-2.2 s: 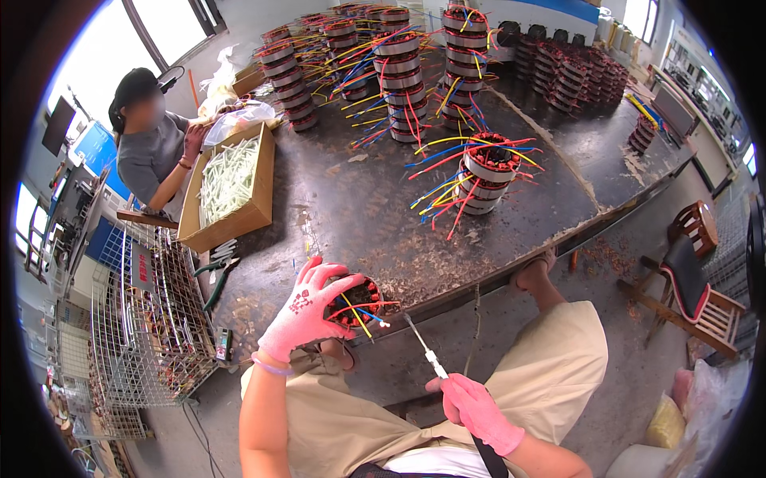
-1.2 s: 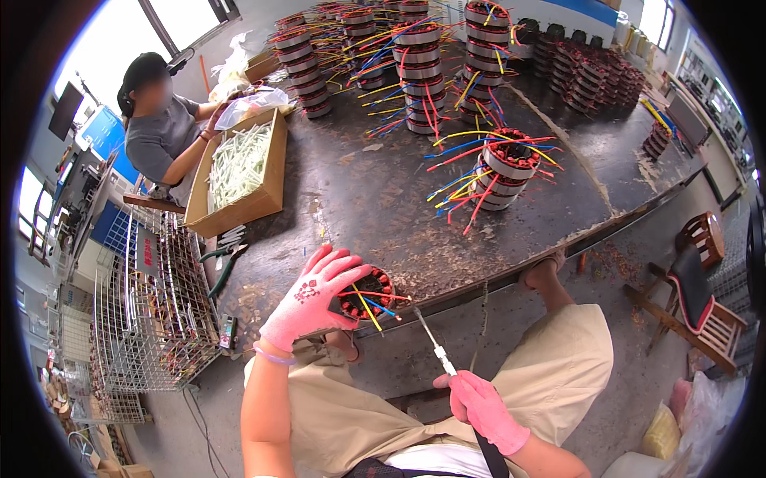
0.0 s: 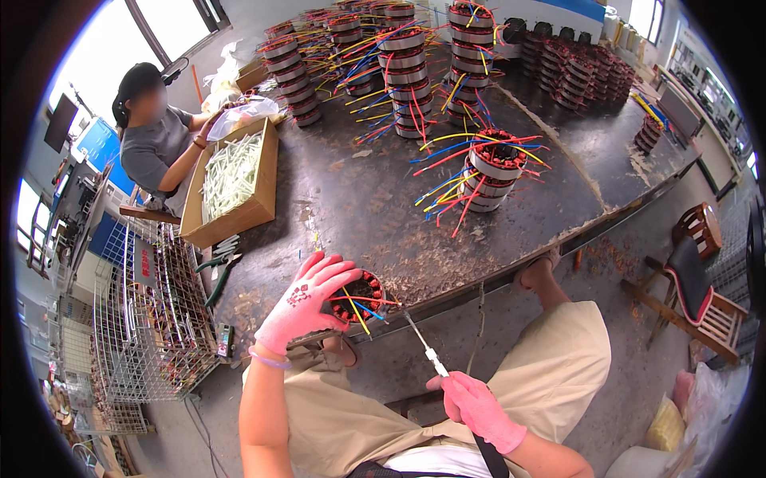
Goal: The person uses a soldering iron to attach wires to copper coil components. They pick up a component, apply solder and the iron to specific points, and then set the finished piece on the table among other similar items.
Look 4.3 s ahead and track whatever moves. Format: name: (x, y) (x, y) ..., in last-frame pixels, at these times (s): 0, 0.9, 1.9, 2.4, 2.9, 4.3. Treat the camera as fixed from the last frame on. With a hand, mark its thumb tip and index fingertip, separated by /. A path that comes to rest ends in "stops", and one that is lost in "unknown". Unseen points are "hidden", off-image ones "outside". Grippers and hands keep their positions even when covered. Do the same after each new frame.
copper coil stator with colored wires: (357, 298) (355, 296) (357, 296) (357, 296) (356, 296) (332, 297)
soldering torch with hose: (437, 363) (435, 363) (436, 363) (435, 363) (435, 362) (481, 346)
right hand: (445, 382)/(429, 388) (444, 382)/(428, 388) (445, 381)/(429, 389) (444, 381)/(428, 389) (444, 381)/(428, 388) (493, 359)/(470, 366)

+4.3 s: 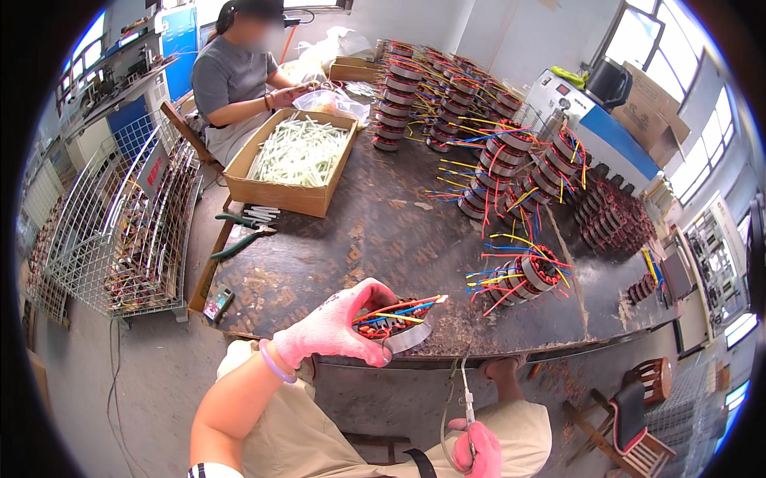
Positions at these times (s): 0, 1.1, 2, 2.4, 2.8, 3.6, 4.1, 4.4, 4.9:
copper coil stator with colored wires: (393, 324) (394, 328) (393, 323) (375, 292) (367, 256) (385, 231) stops
copper coil stator with colored wires: (539, 269) (539, 269) (539, 269) (539, 269) (539, 269) (539, 269) (535, 286) (395, 328) (380, 316)
soldering torch with hose: (469, 407) (473, 407) (474, 406) (476, 409) (497, 412) (525, 409) (527, 414) (501, 412) (512, 416)
left hand: (386, 364)/(394, 303) (388, 372)/(393, 297) (387, 365)/(392, 293) (378, 322)/(372, 270) (371, 281)/(363, 235) (529, 263)/(526, 216) (518, 313)/(548, 255) (377, 355)/(420, 301) (382, 258)/(378, 212)
right hand: (477, 421)/(451, 421) (479, 421)/(461, 438) (479, 420)/(455, 422) (481, 424)/(458, 423) (500, 426)/(480, 430) (525, 423)/(506, 417) (528, 428)/(515, 449) (503, 428)/(481, 423) (513, 431)/(493, 435)

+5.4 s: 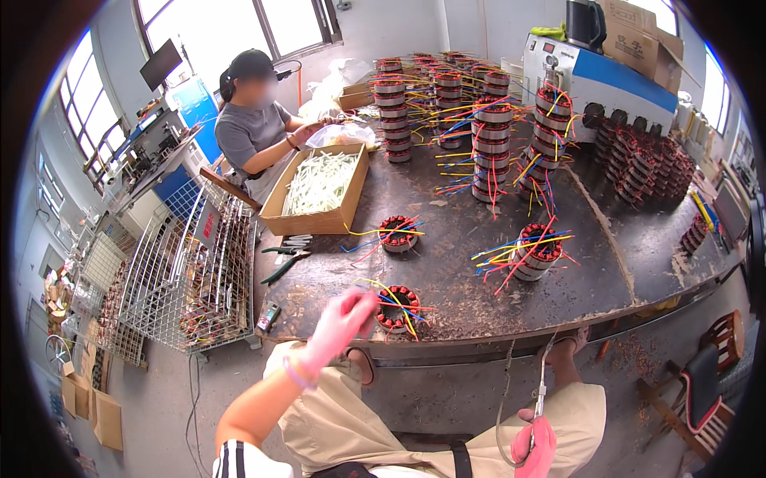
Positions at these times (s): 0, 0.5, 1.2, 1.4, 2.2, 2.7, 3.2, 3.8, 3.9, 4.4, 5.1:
soldering torch with hose: (541, 399) (542, 403) (539, 405) (538, 405) (532, 405) (529, 407) (525, 406) (502, 408) (500, 406) (478, 397) (464, 402)
left hand: (374, 298)/(377, 306) (388, 324)/(393, 344) (392, 341)/(375, 341) (367, 324)/(375, 335) (377, 318)/(382, 336) (389, 338)/(380, 338) (385, 330)/(392, 347) (395, 337)/(418, 286) (399, 340)/(400, 284) (401, 343)/(414, 290) (412, 344)/(403, 282)
right hand: (541, 418)/(520, 421) (546, 421)/(520, 421) (544, 423)/(518, 425) (542, 424)/(516, 426) (537, 423)/(512, 425) (537, 424)/(509, 426) (530, 425)/(504, 427) (504, 427)/(484, 428) (501, 425)/(483, 426) (483, 413)/(465, 419) (469, 418)/(453, 423)

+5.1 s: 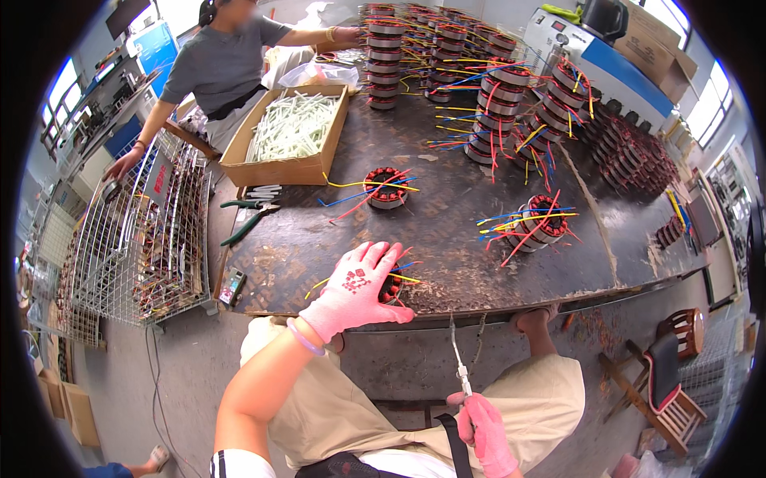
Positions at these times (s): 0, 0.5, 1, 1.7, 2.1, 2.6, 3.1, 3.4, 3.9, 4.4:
soldering torch with hose: (464, 379) (462, 374) (451, 375) (439, 379) stops
left hand: (406, 317)/(396, 245) (391, 308)/(397, 245) (384, 307)/(387, 245) (377, 314)/(386, 249) (376, 314)/(384, 248) (374, 313)/(381, 245) stops
right hand: (472, 397)/(452, 400) (474, 391)/(454, 396) (455, 394)/(439, 399) (447, 398)/(427, 401) (447, 397)/(428, 400) (445, 397)/(424, 400) stops

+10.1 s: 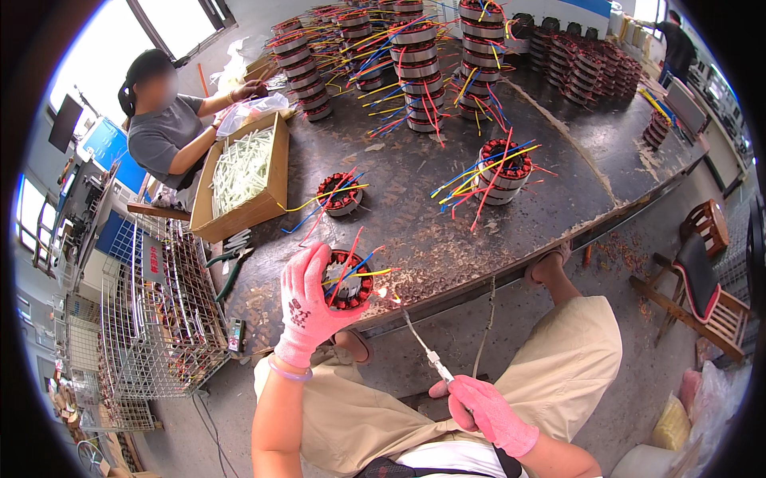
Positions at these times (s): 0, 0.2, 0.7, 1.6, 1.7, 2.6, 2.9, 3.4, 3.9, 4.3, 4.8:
left hand: (357, 300)/(326, 246) (360, 301)/(328, 247) (361, 324)/(352, 258) (366, 319)/(346, 256) (364, 311)/(340, 251) (360, 301)/(333, 251) stops
right hand: (454, 381)/(433, 395) (457, 381)/(437, 393) (465, 378)/(447, 388) (457, 387)/(438, 400) (457, 389)/(437, 402) stops

